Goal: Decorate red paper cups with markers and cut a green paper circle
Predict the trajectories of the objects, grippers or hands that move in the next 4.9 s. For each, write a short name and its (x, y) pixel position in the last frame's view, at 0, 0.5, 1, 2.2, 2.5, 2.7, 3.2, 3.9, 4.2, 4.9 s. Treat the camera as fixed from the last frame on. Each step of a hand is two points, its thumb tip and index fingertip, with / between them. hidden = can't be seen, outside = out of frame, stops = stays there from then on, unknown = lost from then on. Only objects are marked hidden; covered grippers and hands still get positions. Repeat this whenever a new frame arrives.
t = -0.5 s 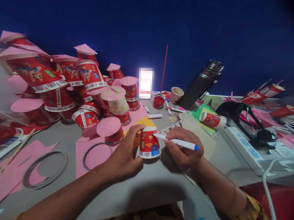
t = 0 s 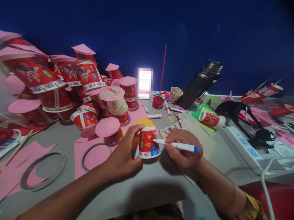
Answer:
right hand: (167, 142)/(165, 147) (167, 142)/(165, 146) (169, 137)/(167, 142) (167, 141)/(165, 145) (167, 141)/(166, 145) (170, 137)/(168, 143) (169, 139)/(167, 144) (170, 137)/(169, 142) (166, 143)/(164, 147) (170, 140)/(168, 146)

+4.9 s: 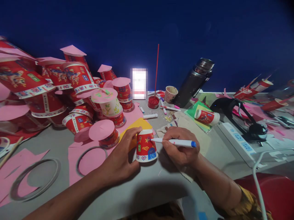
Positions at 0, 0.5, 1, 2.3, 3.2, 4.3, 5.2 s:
red paper cup: (147, 146) (147, 146) (147, 146) (143, 145) (144, 140) (144, 145) (145, 146)
white marker with blue end: (174, 142) (174, 141) (170, 144) (169, 126) (158, 130) (173, 136) (172, 141)
left hand: (138, 156)/(142, 131) (138, 158)/(142, 131) (138, 158)/(142, 131) (139, 164)/(140, 127) (141, 157)/(141, 123) (138, 160)/(139, 129) (137, 161)/(141, 129)
right hand: (164, 140)/(163, 146) (164, 138)/(163, 145) (162, 141)/(160, 146) (160, 150)/(156, 123) (148, 162)/(148, 122) (164, 135)/(162, 138) (162, 138)/(161, 143)

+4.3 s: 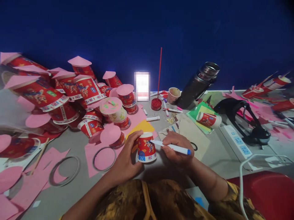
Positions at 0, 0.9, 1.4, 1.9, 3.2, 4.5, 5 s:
white marker with blue end: (171, 147) (170, 151) (170, 151) (170, 150) (171, 150) (162, 134) (158, 137)
left hand: (142, 160)/(143, 134) (141, 162)/(144, 135) (142, 161)/(144, 135) (142, 160)/(143, 135) (145, 161)/(144, 135) (141, 164)/(135, 135) (142, 162)/(136, 130)
right hand: (164, 145)/(162, 148) (162, 148)/(161, 152) (162, 149)/(161, 153) (163, 148)/(162, 153) (164, 148)/(163, 151) (150, 160)/(153, 130) (149, 171)/(150, 130)

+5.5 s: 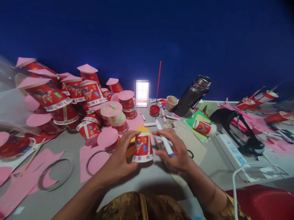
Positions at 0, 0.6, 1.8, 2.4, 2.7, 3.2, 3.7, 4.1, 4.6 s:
white marker with blue end: (164, 139) (165, 150) (166, 148) (168, 149) (169, 149) (166, 151) stops
right hand: (156, 155)/(155, 133) (161, 149)/(157, 150) (161, 147)/(158, 148) (162, 149)/(157, 149) (163, 148)/(160, 150) (161, 150)/(157, 152) (161, 149)/(158, 150) (162, 148)/(159, 150) (160, 150)/(157, 153)

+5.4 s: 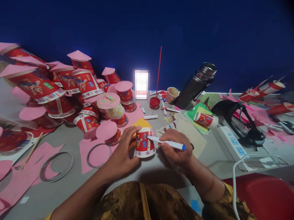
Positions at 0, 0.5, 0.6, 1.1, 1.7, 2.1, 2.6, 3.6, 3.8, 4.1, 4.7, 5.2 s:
red paper cup: (145, 143) (146, 144) (146, 144) (145, 141) (143, 139) (142, 136) (149, 136) (145, 134) (145, 137) (147, 136) (139, 130) (140, 130)
white marker with blue end: (168, 142) (167, 142) (168, 141) (174, 140) (171, 128) (169, 122) (163, 120) (156, 125) (155, 126) (162, 120) (165, 124) (163, 124)
left hand: (139, 154)/(142, 130) (140, 154)/(144, 131) (140, 155)/(144, 131) (143, 156)/(140, 129) (145, 152)/(138, 128) (142, 148)/(137, 124) (147, 151)/(145, 124) (144, 147)/(141, 120) (142, 149)/(144, 123) (144, 149)/(142, 125) (129, 130)/(144, 129) (128, 125)/(145, 131)
right hand: (163, 141)/(159, 143) (162, 142)/(158, 142) (162, 141)/(159, 141) (167, 140)/(164, 139) (166, 129)/(161, 128) (162, 122)/(160, 118) (165, 138)/(158, 117) (146, 153)/(147, 121) (147, 156)/(147, 121) (156, 139)/(156, 115) (159, 125)/(156, 121) (154, 131)/(154, 121)

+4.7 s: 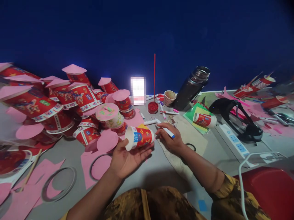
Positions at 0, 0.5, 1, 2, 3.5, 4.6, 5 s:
red paper cup: (140, 137) (141, 138) (142, 136) (149, 128) (138, 131) stops
white marker with blue end: (165, 129) (163, 129) (161, 131) (167, 121) (172, 119) (182, 120) (185, 125)
left hand: (131, 140)/(145, 136) (130, 134)/(147, 138) (134, 136)/(144, 141) (141, 142)/(140, 151) (156, 165)/(156, 165) (134, 171)/(137, 173) (62, 188)/(62, 187)
right hand: (160, 130)/(156, 127) (156, 137)/(155, 127) (151, 147)/(153, 129) (159, 135)/(158, 122) (166, 131)/(165, 117) (181, 125)/(177, 121) (183, 130)/(180, 125)

